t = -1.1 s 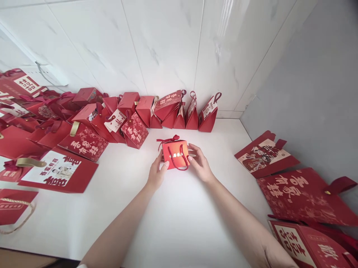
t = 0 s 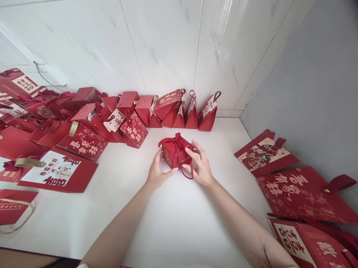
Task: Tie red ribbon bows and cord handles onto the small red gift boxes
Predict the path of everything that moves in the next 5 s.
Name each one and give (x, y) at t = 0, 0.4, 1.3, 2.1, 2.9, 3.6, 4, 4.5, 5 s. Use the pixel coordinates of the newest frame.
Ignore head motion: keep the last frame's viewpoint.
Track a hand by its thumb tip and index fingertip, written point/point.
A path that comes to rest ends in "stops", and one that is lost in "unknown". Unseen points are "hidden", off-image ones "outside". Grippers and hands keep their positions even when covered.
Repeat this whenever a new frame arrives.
small red gift box with ribbon bow and cord handles: (176, 152) (170, 149) (175, 150) (177, 152) (177, 156) stops
left hand: (176, 168)/(163, 147) (164, 157)/(157, 146) (172, 164)/(163, 148) (166, 161)/(161, 146) (165, 161)/(169, 152) stops
right hand: (184, 165)/(187, 148) (201, 147)/(195, 148) (185, 161)/(192, 166) (186, 159)/(184, 147) (188, 160)/(188, 142) stops

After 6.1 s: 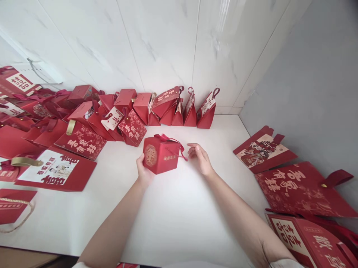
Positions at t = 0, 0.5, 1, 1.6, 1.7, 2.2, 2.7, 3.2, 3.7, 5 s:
small red gift box with ribbon bow and cord handles: (161, 155) (149, 147) (172, 159) (194, 146) (195, 145) (189, 147) (188, 145) (176, 148) (175, 147) (170, 159)
left hand: (145, 152)/(156, 145) (140, 150)/(160, 147) (153, 151)/(166, 149) (163, 154)/(174, 161) (165, 157)/(173, 159) (184, 173)/(183, 154) (178, 170)/(178, 156) (165, 159)/(164, 157) (151, 149)/(152, 153) (133, 151)/(130, 158)
right hand: (197, 146)/(187, 146) (193, 147)/(186, 151) (188, 160)/(184, 142) (207, 140)/(195, 142) (209, 140)/(197, 141) (203, 140)/(188, 140) (202, 144)/(200, 135) (213, 143)/(200, 136) (191, 149)/(194, 140) (206, 142)/(205, 147)

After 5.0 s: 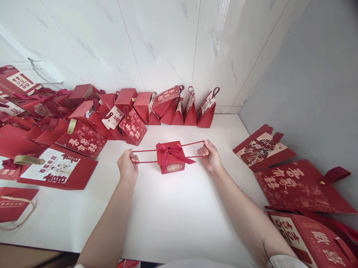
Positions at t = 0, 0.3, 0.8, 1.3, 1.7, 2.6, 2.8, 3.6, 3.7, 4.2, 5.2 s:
left hand: (133, 150)/(130, 157) (137, 150)/(136, 152) (160, 158)/(161, 147) (162, 160)/(164, 155) (163, 161)/(164, 152) (165, 161)/(168, 156) (165, 161)/(167, 156) (156, 154)/(156, 153) (155, 154)/(155, 152) (154, 153)/(154, 158) (163, 160)/(165, 156)
right hand: (206, 141)/(205, 146) (205, 140)/(202, 144) (182, 162)/(181, 152) (179, 169)/(174, 159) (180, 166)/(176, 154) (176, 166)/(175, 151) (177, 167)/(174, 154) (182, 165)/(185, 143) (179, 169)/(185, 142) (174, 176)/(182, 143) (173, 177)/(179, 144)

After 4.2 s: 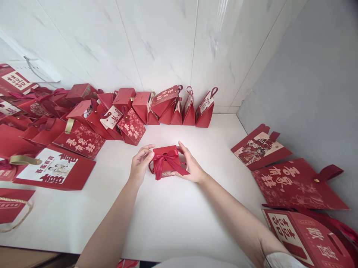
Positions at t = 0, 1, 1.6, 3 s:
left hand: (153, 153)/(153, 158) (161, 160)/(164, 156) (162, 160)/(165, 157) (154, 156)/(152, 153)
right hand: (173, 176)/(180, 142) (171, 176)/(178, 144) (174, 173)/(172, 158) (171, 177)/(179, 143)

